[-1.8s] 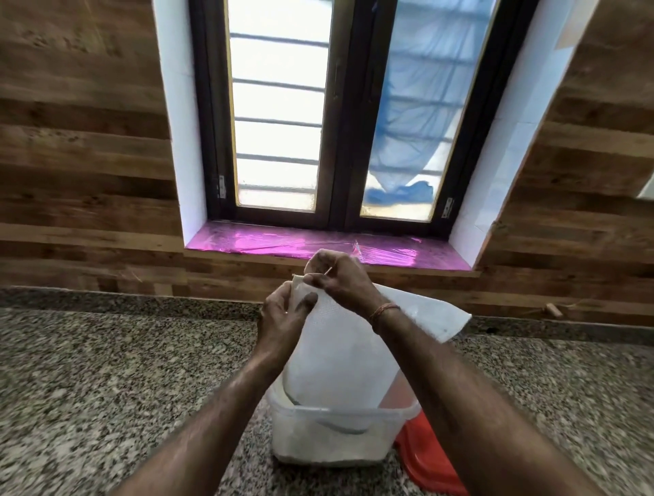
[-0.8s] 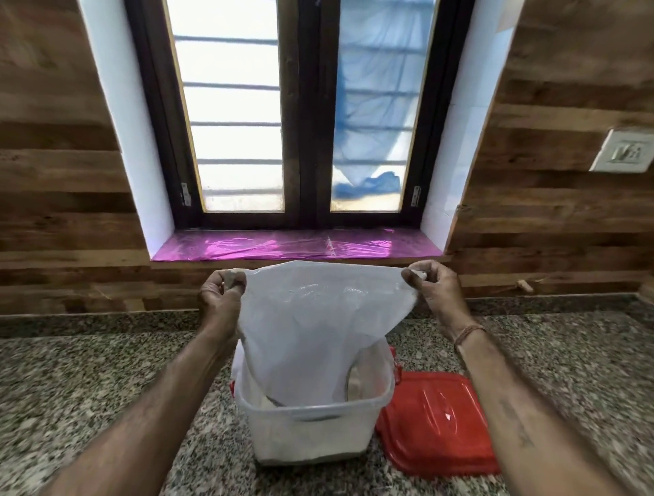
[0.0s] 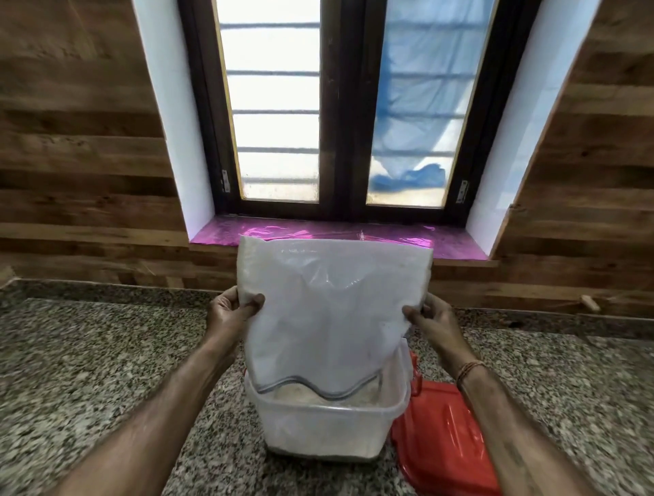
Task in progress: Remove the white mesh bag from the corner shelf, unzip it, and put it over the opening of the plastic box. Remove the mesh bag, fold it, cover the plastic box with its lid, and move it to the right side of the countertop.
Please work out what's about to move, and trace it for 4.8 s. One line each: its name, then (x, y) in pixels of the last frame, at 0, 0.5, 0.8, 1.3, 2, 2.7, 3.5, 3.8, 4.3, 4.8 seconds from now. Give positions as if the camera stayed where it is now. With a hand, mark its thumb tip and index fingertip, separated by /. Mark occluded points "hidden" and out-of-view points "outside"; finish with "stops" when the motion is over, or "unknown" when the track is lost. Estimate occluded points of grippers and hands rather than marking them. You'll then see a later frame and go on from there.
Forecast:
white mesh bag: (329, 309) (316, 312) (321, 306) (317, 313) (291, 288) (147, 384) (144, 434) (146, 429) stops
left hand: (267, 300)/(263, 294) (260, 311)/(258, 303) (259, 308)/(255, 297) (256, 313)/(251, 311) (217, 295)/(208, 293) (66, 403)/(44, 407) (105, 385)/(84, 371) (175, 319)/(158, 304) (400, 351)/(367, 330) (419, 371)/(396, 354)
right hand: (403, 311)/(403, 298) (383, 340)/(388, 338) (397, 307)/(401, 307) (379, 338)/(378, 322) (368, 276)/(371, 280) (208, 352)/(212, 358) (189, 381)/(210, 361) (205, 308)/(222, 288) (431, 353)/(451, 344) (468, 435)/(508, 435)

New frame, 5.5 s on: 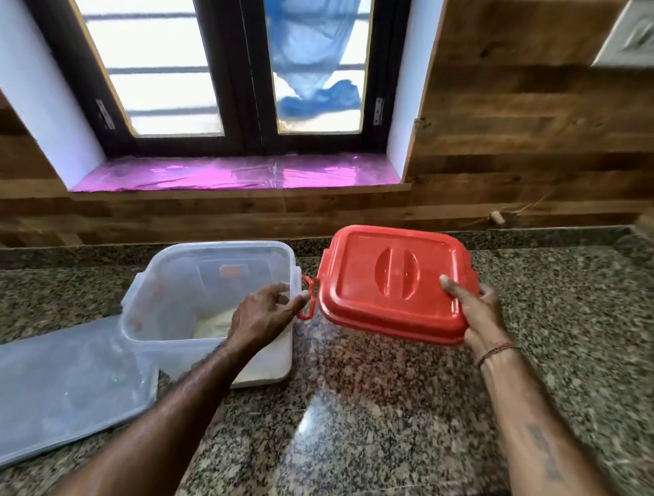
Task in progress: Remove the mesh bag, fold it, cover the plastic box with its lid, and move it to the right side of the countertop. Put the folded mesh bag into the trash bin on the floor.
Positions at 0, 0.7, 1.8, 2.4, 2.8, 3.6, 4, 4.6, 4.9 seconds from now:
white mesh bag: (61, 389) (61, 389) (61, 389) (61, 389) (61, 389) (61, 389) (61, 389) (72, 385) (75, 383)
clear plastic box with red latches: (215, 312) (219, 355) (218, 361) (233, 359) (267, 291) (279, 282) (296, 268) stops
red plastic lid: (396, 281) (221, 275) (218, 287) (227, 284) (261, 226) (271, 218) (276, 215) stops
left hand: (310, 288)/(291, 285) (150, 255)/(152, 269) (146, 277)/(124, 280) (162, 276)/(151, 286) (214, 216)/(207, 231) (224, 198)/(207, 214) (133, 299)/(102, 302) outside (17, 455)/outside
right hand: (437, 278)/(463, 280) (259, 258)/(286, 268) (265, 266)/(299, 277) (274, 270)/(287, 284) (303, 215)/(309, 229) (308, 203)/(320, 216) (189, 283)/(202, 254) (139, 385)/(155, 376) (138, 373)/(143, 374)

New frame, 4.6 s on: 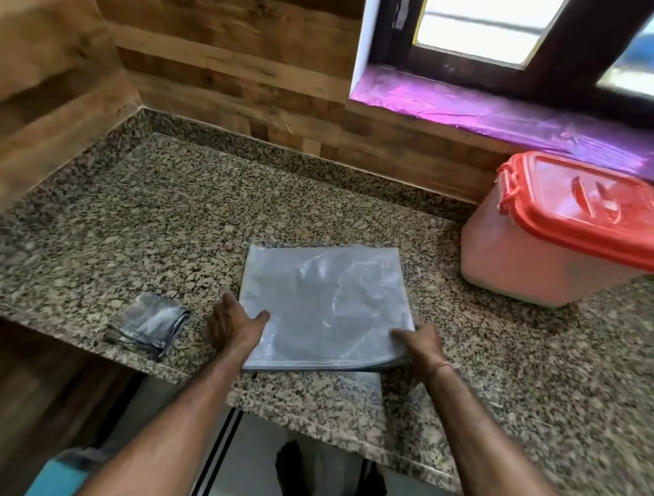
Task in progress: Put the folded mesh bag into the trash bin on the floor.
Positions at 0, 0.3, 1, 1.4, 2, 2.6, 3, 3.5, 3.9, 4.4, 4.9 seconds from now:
white mesh bag: (325, 305) (332, 305) (363, 323) (367, 327) (365, 344) (368, 304) (369, 360) (389, 362) (405, 360) (348, 356) outside
left hand: (271, 312)/(228, 295) (290, 352)/(249, 320) (297, 349)/(287, 320) (327, 320)/(321, 304) (321, 311)/(311, 322) (313, 308)/(302, 327) (346, 386)/(332, 326) (372, 396)/(348, 365) (376, 352)/(368, 362) (313, 349)/(311, 370) outside
right hand: (390, 333)/(396, 327) (401, 325)/(395, 324) (400, 360)/(405, 362) (419, 338)/(424, 345) (430, 338)/(430, 350) (430, 315)/(441, 333) (433, 375)/(452, 382) (416, 375)/(412, 376) (457, 357)/(447, 363) (406, 348)/(405, 360) outside

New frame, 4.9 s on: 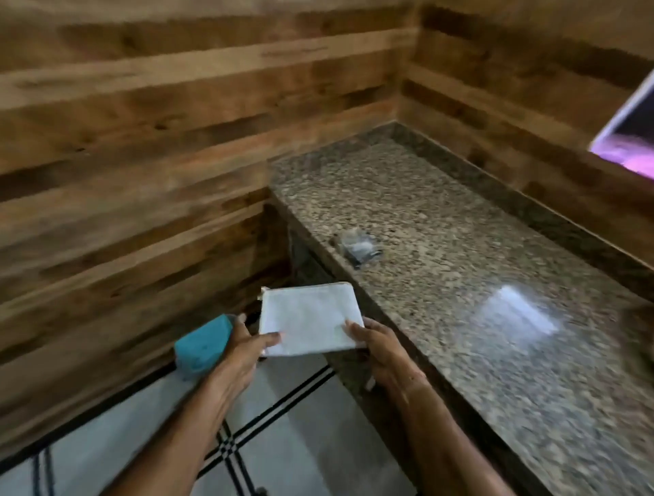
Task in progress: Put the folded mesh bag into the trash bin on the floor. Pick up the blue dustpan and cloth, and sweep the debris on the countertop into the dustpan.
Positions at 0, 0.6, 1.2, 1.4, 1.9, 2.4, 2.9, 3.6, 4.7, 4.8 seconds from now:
white mesh bag: (311, 319) (181, 357) (168, 382) (173, 384) (191, 358) (214, 359) stops
blue dustpan: (202, 346) (202, 346) (202, 346) (210, 345) (261, 335) (263, 344) (250, 334) (349, 386) (375, 378) (374, 379)
left hand: (290, 337)/(265, 319) (146, 362)/(145, 369) (150, 388)/(150, 391) (158, 391)/(158, 393) (176, 361)/(175, 365) (200, 357)/(193, 362) (190, 341)/(181, 333) (307, 334)/(304, 311) (364, 258)/(355, 234) (364, 259)/(349, 231)
right hand: (345, 328)/(342, 327) (204, 337)/(212, 336) (205, 373)/(229, 373) (206, 380)/(215, 382) (256, 363)/(258, 366) (262, 369)/(263, 373) (247, 356)/(247, 366) (325, 443)/(321, 448) (352, 400)/(348, 404) (349, 402)/(346, 405)

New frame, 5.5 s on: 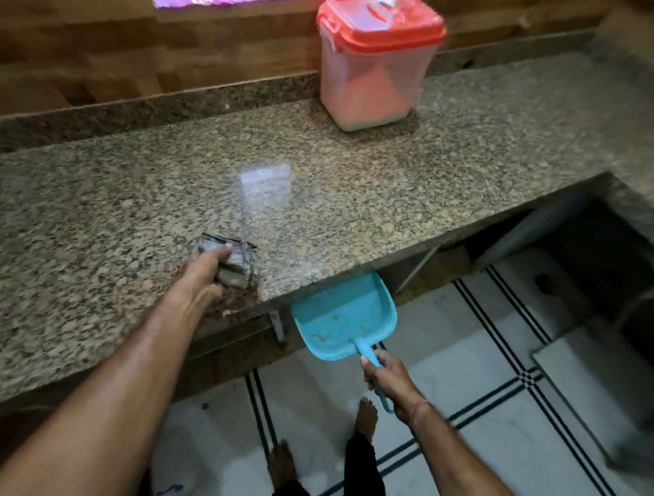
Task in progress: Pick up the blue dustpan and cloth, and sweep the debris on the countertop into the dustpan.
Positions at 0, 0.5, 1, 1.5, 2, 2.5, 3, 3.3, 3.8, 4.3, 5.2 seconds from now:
blue dustpan: (345, 317) (375, 301) (374, 303) (374, 298) (379, 300) (400, 291) (404, 276) (405, 280) (415, 281) (429, 278) (459, 273)
small gray cloth: (229, 260) (276, 250) (298, 245) (223, 260) (358, 232) (384, 223) (388, 207) (313, 168) (358, 163) (400, 178) (458, 164)
left hand: (232, 245)/(232, 249) (302, 258)/(282, 239) (315, 249)/(304, 235) (237, 267)/(223, 263) (363, 226)/(356, 237) (396, 228)/(386, 228) (401, 212)/(395, 207) (317, 169)/(308, 177) (365, 161)/(357, 166) (407, 180)/(404, 184) (471, 164)/(469, 168)
right hand: (363, 362)/(362, 365) (396, 343)/(395, 346) (396, 335)/(394, 335) (396, 331)/(396, 334) (398, 333)/(396, 335) (414, 323)/(410, 322) (417, 301)/(414, 300) (428, 307)/(423, 308) (439, 312)/(435, 313) (448, 313)/(445, 315) (491, 312)/(490, 319)

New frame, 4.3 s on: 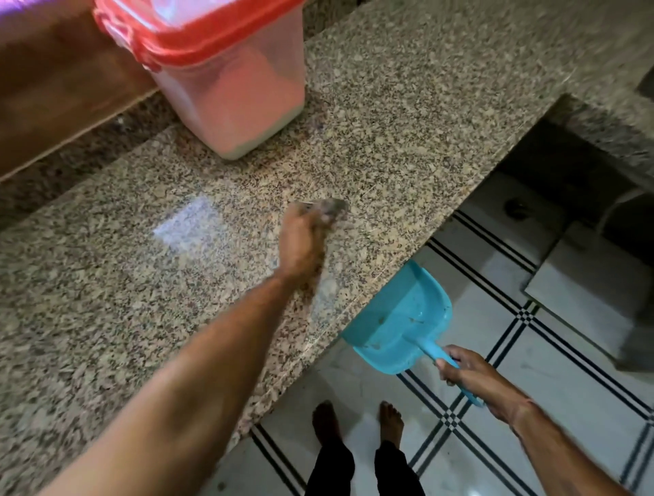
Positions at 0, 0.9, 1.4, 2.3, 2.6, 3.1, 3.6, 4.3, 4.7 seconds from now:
blue dustpan: (401, 319) (433, 288) (437, 276) (444, 272) (443, 278) (450, 290) (448, 304) (447, 318) (433, 323)
small gray cloth: (321, 213) (389, 162) (388, 158) (352, 116) (425, 141) (418, 222) (335, 217) (313, 273) (355, 272)
left hand: (330, 217)/(330, 217) (405, 158)/(405, 160) (401, 155)/(398, 162) (362, 106)/(352, 123) (432, 141)/(445, 143) (423, 231)/(421, 233) (336, 222)/(341, 214) (317, 275)/(310, 272) (361, 286)/(354, 264)
right hand: (436, 362)/(433, 364) (483, 330)/(484, 338) (487, 310)/(485, 312) (483, 309)/(479, 308) (489, 321)/(487, 323) (497, 339)/(493, 341) (501, 355)/(499, 358) (502, 370)/(497, 372) (484, 373)/(477, 372)

